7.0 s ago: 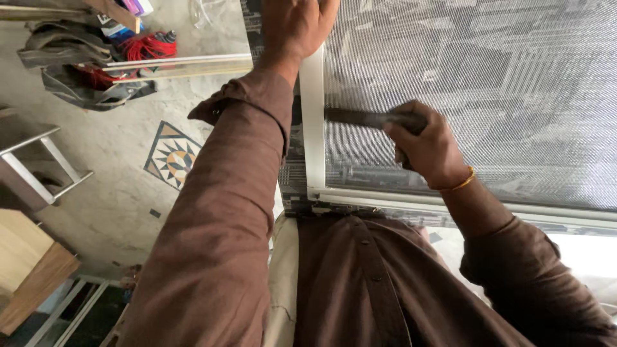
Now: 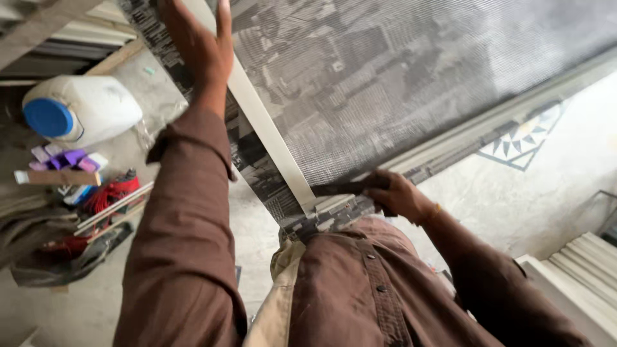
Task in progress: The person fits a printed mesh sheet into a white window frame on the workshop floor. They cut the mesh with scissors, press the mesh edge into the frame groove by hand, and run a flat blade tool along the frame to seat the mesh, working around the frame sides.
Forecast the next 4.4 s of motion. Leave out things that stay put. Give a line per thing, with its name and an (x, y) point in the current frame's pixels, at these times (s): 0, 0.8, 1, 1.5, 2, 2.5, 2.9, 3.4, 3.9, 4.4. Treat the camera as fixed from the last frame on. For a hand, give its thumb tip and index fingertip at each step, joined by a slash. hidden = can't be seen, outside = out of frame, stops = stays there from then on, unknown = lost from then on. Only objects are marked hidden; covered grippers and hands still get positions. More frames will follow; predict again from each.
white window frame with mesh: (415, 58) (415, 58) (415, 58) (415, 58) (415, 58) (415, 58) (415, 58) (415, 58) outside outside
metal try square with flat blade: (349, 188) (435, 261) (451, 261) (493, 238) (480, 275) (525, 218) outside outside outside outside
left hand: (231, 18)/outside (320, 201)/(311, 181) (316, 194)/(312, 180) (299, 184)/(283, 165) (297, 190)/(277, 163) (298, 201)/(273, 173) (442, 132)/(435, 109) (579, 70)/(584, 44) (604, 32)/(610, 13) outside
right hand: (365, 192)/(364, 190) (449, 250)/(436, 257) (457, 249)/(448, 250) (511, 236)/(495, 242) (491, 262)/(476, 264) (540, 222)/(523, 223) outside outside outside outside

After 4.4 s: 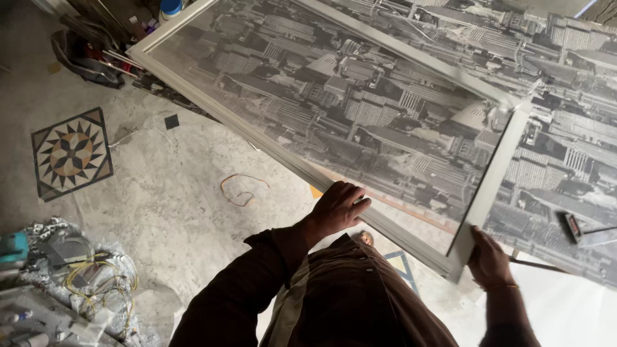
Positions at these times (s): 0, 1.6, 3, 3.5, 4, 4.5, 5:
white window frame with mesh: (342, 106) (478, 42) outside outside (351, 24) (352, 92) (346, 104)
right hand: (478, 226)/(464, 226) outside (536, 67)/(559, 59) (510, 28)/(524, 24) (435, 60)/(445, 57) (368, 174)/(376, 161) (285, 214)/(303, 200)

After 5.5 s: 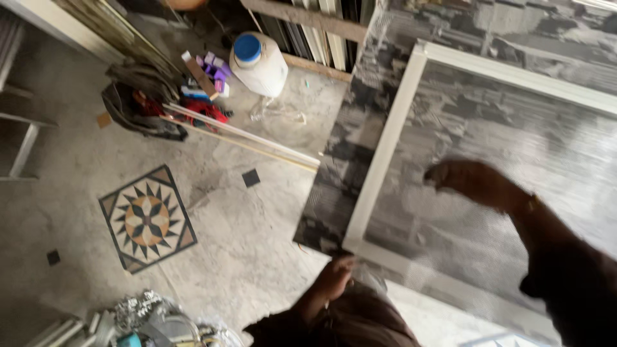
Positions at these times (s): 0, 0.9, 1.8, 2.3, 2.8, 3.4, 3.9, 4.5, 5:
brass-handled scissors: hidden (427, 16) (275, 238) (322, 243) (327, 228) (300, 242) (304, 235) (315, 230) (322, 229)
left hand: (353, 263)/(359, 253) (268, 246)/(267, 247) (290, 220)/(297, 228) (337, 248)/(343, 245) (344, 234)/(338, 239) (354, 238)/(365, 240) (353, 246)/(369, 236) (353, 235)/(360, 235) (358, 234)/(361, 236)
right hand: (439, 182)/(429, 183) (373, 42)/(399, 17) (232, 262)/(238, 263) (286, 290)/(297, 286) (288, 228)/(307, 231) (278, 224)/(285, 223) (288, 218)/(291, 217) (297, 213)/(302, 228) (308, 212)/(308, 230)

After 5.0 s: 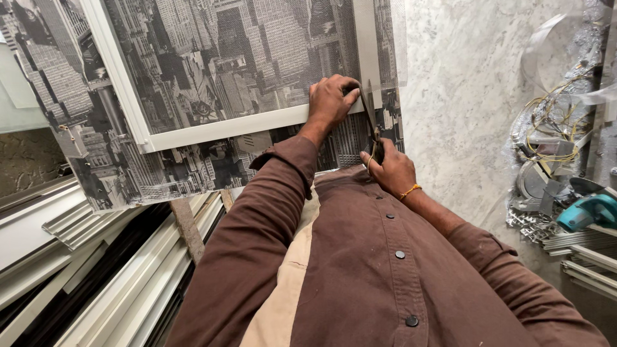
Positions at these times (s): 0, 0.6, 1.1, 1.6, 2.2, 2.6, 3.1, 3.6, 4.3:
brass-handled scissors: (372, 130) (374, 120) (375, 111) (375, 101) (377, 86) (376, 77) (375, 78) (376, 71) (377, 70)
right hand: (363, 154)/(380, 142) (362, 144)/(377, 145) (369, 139)/(373, 138) (364, 131)/(370, 130) (369, 115)/(381, 115) (370, 103)/(376, 112) (369, 101)/(375, 113) (367, 92)/(375, 107) (382, 90)/(373, 104)

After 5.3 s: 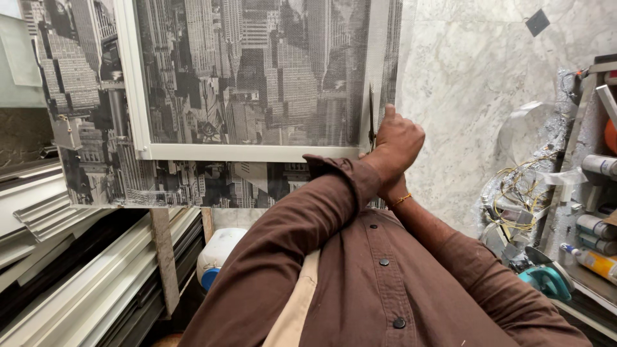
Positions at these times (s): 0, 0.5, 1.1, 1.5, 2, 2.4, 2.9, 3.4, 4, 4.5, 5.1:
brass-handled scissors: (372, 127) (373, 108) (372, 104) (371, 100) (373, 97) (375, 74) (375, 64) (376, 52) (376, 49) (375, 35) (387, 9)
left hand: (413, 137)/(411, 137) (435, 128)/(432, 125) (436, 135)/(432, 130) (435, 138)/(430, 130) (445, 136)/(438, 128) (457, 130)/(456, 114) (459, 136)/(458, 117) (464, 134)/(462, 117) (470, 132)/(467, 116) (476, 131)/(471, 116) (498, 132)/(499, 111)
right hand: (362, 155)/(368, 160) (363, 135)/(373, 148) (358, 133)/(368, 139) (356, 125)/(379, 130) (357, 123)/(370, 128) (362, 97)/(375, 110) (359, 87)/(369, 104) (359, 77)/(372, 92) (361, 74)/(378, 84) (359, 55)/(370, 69) (383, 23)/(378, 41)

